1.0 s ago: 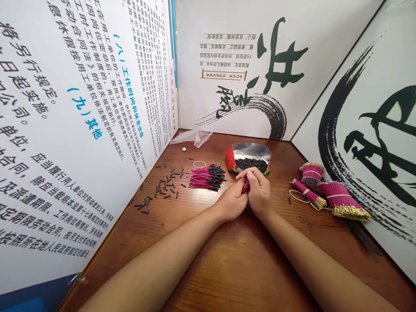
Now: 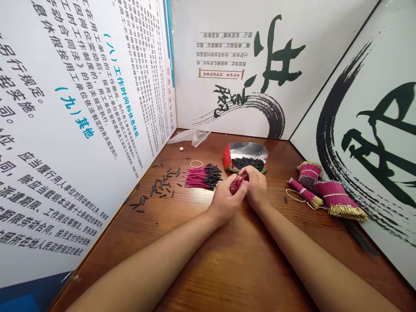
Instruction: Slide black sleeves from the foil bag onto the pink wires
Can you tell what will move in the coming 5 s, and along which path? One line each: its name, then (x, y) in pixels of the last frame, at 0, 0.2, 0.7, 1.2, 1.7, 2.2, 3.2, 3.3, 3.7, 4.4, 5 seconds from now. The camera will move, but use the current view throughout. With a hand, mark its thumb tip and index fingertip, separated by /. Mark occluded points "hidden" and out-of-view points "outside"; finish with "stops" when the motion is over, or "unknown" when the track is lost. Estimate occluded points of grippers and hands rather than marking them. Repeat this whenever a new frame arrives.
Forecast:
large bunch of pink wires: (237, 184) (237, 189) (239, 191) (238, 196) (241, 193) (247, 219) (238, 225) (232, 227) stops
small bunch of pink wires: hidden hidden hidden hidden hidden hidden (244, 214) (242, 209) (237, 200) (239, 203) (232, 182)
left hand: (248, 183)/(242, 191) (252, 189)/(242, 198) (257, 189)/(242, 201) (259, 195)/(241, 207) (259, 194)/(244, 204) (253, 233)/(246, 220) (232, 214)/(229, 220) (231, 213)/(229, 218) (234, 211)/(229, 209) (233, 209)/(230, 213) (232, 192)/(240, 188)
right hand: (247, 168)/(241, 177) (245, 168)/(240, 177) (244, 169)/(240, 178) (244, 169)/(239, 178) (244, 169)/(239, 178) (244, 169)/(239, 178) (243, 169)/(238, 177) (243, 169)/(238, 177) (242, 169)/(238, 178) (242, 168)/(238, 177) (230, 175)/(233, 186)

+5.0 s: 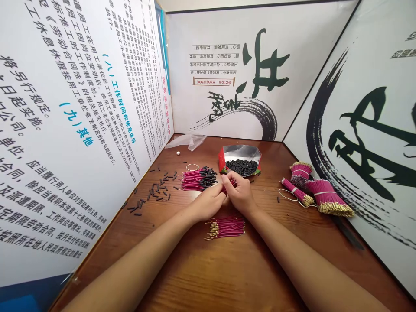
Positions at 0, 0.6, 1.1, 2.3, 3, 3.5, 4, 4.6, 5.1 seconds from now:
small bunch of pink wires: (226, 184) (227, 180) (213, 185) (225, 185) (223, 185) (221, 183) stops
left hand: (225, 193)/(233, 189) (234, 188)/(229, 175) (211, 175)/(220, 177) (226, 190)/(226, 196) (226, 189)/(225, 191) (225, 188)/(226, 189) (224, 186)/(224, 185) stops
right hand: (223, 177)/(226, 187) (230, 167)/(235, 179) (217, 177)/(217, 187) (240, 169)/(235, 173) (237, 166)/(238, 166) (235, 159)/(235, 165) (235, 174)/(231, 171) (232, 176)/(227, 173) (227, 178)/(227, 173)

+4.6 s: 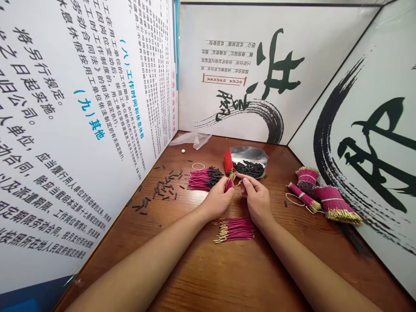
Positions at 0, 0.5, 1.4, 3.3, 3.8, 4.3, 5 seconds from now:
small bunch of pink wires: (229, 183) (228, 183) (233, 177) (231, 172) (230, 172) (234, 175) (234, 177)
left hand: (234, 188)/(236, 187) (233, 187)/(234, 187) (237, 181)/(236, 182) (239, 175)/(236, 176) (237, 174)/(235, 175) (239, 177)/(236, 179) (240, 180)/(239, 179)
right hand: (243, 178)/(236, 175) (239, 179)/(236, 175) (239, 178)/(244, 175) (237, 168)/(235, 167) (242, 158)/(237, 159) (256, 169)/(250, 169) (249, 169)/(245, 167)

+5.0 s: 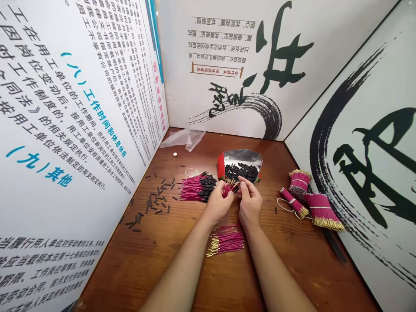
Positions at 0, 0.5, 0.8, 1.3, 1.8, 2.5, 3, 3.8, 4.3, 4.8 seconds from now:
small bunch of pink wires: (227, 189) (226, 187) (225, 188) (225, 188) (224, 187) (223, 187) (222, 185) (223, 186) (222, 183) (221, 182)
left hand: (232, 192)/(231, 191) (230, 191)/(231, 192) (232, 189)/(230, 192) (231, 189)/(230, 191) (232, 188)/(230, 191) (229, 186)/(228, 188) (231, 185)/(227, 187) (232, 187)/(227, 188) (228, 184)/(225, 188) (230, 184)/(223, 188)
right hand: (242, 182)/(238, 177) (242, 183)/(236, 183) (241, 182)/(234, 182) (234, 186)/(233, 181) (233, 187)/(231, 178) (231, 186)/(233, 179) (245, 181)/(243, 179) (236, 169)/(234, 175) (241, 185)/(241, 198) (239, 185)/(236, 192)

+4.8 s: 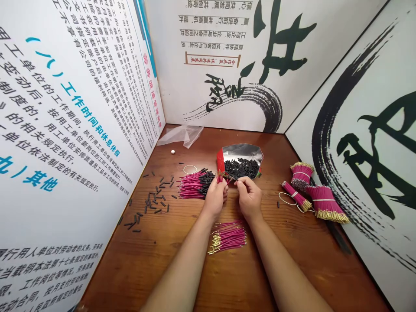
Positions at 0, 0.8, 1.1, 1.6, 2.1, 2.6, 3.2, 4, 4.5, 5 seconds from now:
right hand: (239, 181)/(236, 188) (242, 181)/(241, 192) (244, 180)/(245, 192) (244, 182)/(246, 195) (243, 182)/(246, 195) (238, 181)/(238, 190) (232, 181)/(234, 177) (229, 183)/(230, 176) (242, 170)/(236, 168) (231, 169)/(229, 171)

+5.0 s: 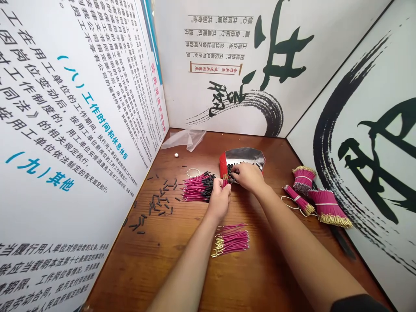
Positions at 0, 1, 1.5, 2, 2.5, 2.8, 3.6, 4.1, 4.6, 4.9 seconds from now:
left hand: (231, 183)/(224, 187) (232, 182)/(226, 185) (236, 184)/(231, 188) (236, 184)/(235, 188) (235, 187)/(237, 189) (233, 185)/(235, 188) (231, 185)/(230, 187) (228, 184)/(224, 186) stops
right hand: (234, 173)/(232, 174) (239, 184)/(238, 184) (245, 183)/(242, 182) (248, 182)/(245, 181) (247, 182)/(242, 183) (239, 185)/(241, 180) (240, 186)/(240, 180) (236, 174)/(234, 170) (237, 168)/(235, 172) (239, 167)/(236, 169)

